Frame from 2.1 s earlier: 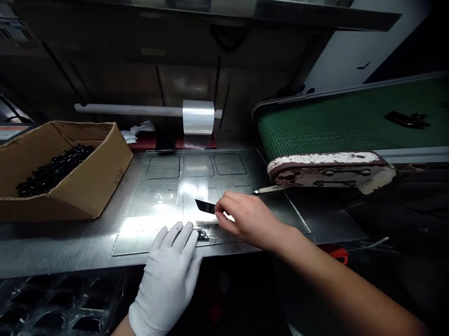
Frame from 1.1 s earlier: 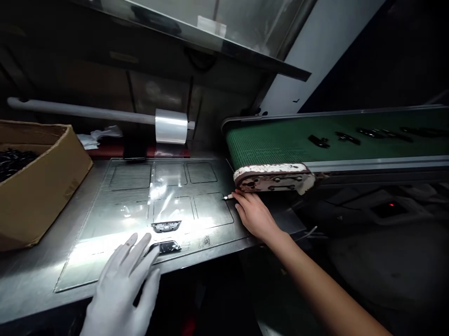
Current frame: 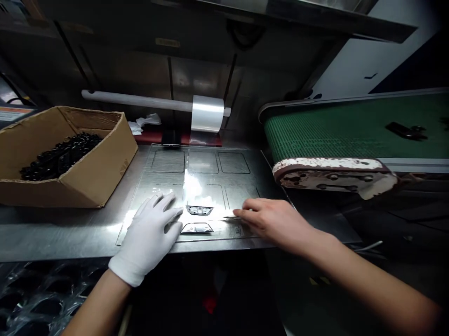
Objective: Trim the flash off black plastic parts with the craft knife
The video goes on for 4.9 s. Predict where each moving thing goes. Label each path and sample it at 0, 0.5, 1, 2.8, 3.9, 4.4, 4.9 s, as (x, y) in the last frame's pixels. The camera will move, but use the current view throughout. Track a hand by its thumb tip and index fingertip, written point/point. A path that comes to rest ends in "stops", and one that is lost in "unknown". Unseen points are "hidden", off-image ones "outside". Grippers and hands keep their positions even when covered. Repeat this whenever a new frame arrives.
black plastic part: (197, 228) (203, 230) (179, 305) hidden hidden hidden hidden
black plastic part: (403, 131) (403, 131) (403, 131) (403, 131) (403, 131) (401, 131) (238, 259)
cream-handled craft knife: (240, 217) (242, 196) (249, 198) stops
left hand: (178, 220)/(184, 216) (198, 229)/(206, 234) (173, 292)/(187, 289) (195, 240)/(201, 230) unknown
right hand: (247, 218)/(236, 215) (256, 205)/(247, 193) (204, 300)/(192, 301) (205, 296)/(199, 295) (323, 268)/(310, 266) outside (286, 262)/(286, 257)

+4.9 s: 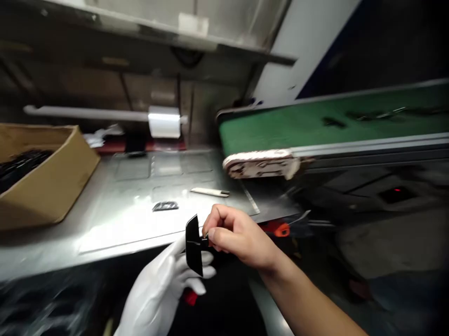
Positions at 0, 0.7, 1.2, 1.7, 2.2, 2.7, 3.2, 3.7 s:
black plastic part: (194, 245) (183, 299) (182, 298) (183, 293) (179, 288) (182, 278) (183, 274) (185, 271)
left hand: (173, 263)/(194, 250) (175, 285)/(194, 268) (174, 284)/(193, 269) (176, 279)/(196, 268) (173, 279)/(192, 275) (173, 278)/(196, 282) (180, 280)/(196, 282) (193, 292)/(201, 292)
right hand: (210, 233)/(212, 230) (194, 277)/(199, 277) (193, 276)/(199, 277) (193, 272)/(197, 274) (189, 267)/(192, 272) (192, 261)/(195, 266) (194, 261)/(198, 265) (196, 259)/(199, 265)

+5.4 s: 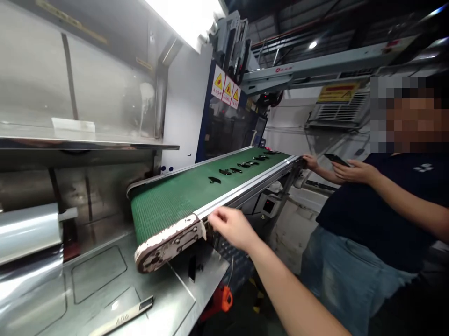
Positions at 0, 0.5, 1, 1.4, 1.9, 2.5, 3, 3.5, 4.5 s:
black plastic part: (214, 179) (213, 171) outside hidden hidden hidden hidden hidden hidden
right hand: (210, 216)/(209, 224) (206, 182)/(207, 178) outside outside outside outside outside outside outside

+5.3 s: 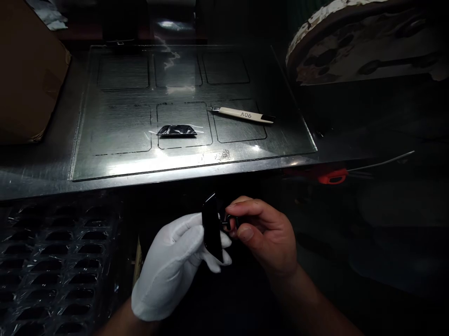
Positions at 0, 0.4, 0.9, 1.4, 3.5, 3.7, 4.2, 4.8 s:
black plastic part: (212, 228) (211, 228) (209, 223) (203, 243) hidden (171, 233) (181, 241) (187, 245)
cream-handled craft knife: (243, 115) (243, 115) (243, 115) (243, 115) (250, 140) (216, 221) (208, 229) (210, 235)
left hand: (204, 220)/(226, 237) (204, 221)/(224, 233) (205, 222)/(215, 226) (193, 223)/(217, 217) unknown
right hand: (237, 230)/(229, 211) (233, 232)/(226, 213) (230, 228)/(222, 207) (229, 244)/(212, 245) (242, 137)/(226, 132) (217, 225)/(201, 222) (205, 233)/(198, 237) (214, 241)/(199, 239)

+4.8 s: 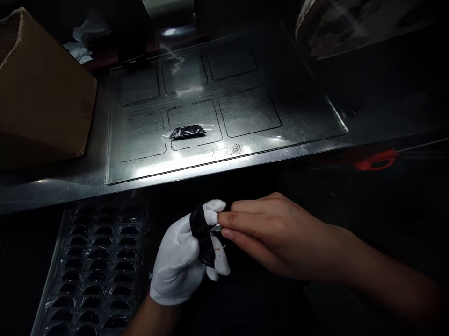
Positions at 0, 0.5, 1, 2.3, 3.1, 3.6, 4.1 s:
black plastic part: (202, 236) (199, 235) (199, 236) (207, 236) (198, 229) (196, 223) (188, 219)
cream-handled craft knife: (226, 229) (227, 243) (224, 246) (228, 208) (227, 225) (228, 229) (227, 230)
left hand: (199, 235)/(220, 210) (195, 231)/(214, 213) (193, 239)/(213, 216) (213, 231)/(222, 224) (206, 227)/(209, 202) (198, 222)/(198, 202) (188, 219)/(187, 200)
right hand: (229, 234)/(214, 232) (229, 247)/(209, 236) (227, 250)/(211, 243) (233, 210)/(217, 196) (231, 228)/(231, 234) (238, 231)/(239, 238) (236, 235)/(238, 242)

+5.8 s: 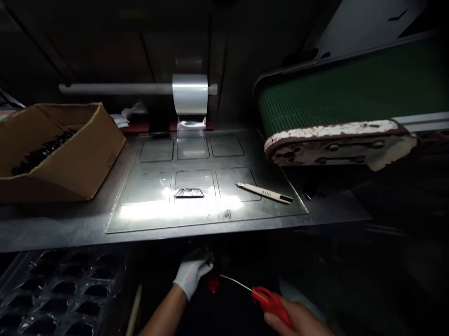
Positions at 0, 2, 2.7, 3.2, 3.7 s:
black plastic part: (202, 256) hidden (182, 260) (186, 177) (186, 178)
red air blow gun: hidden (338, 236) (331, 230) stops

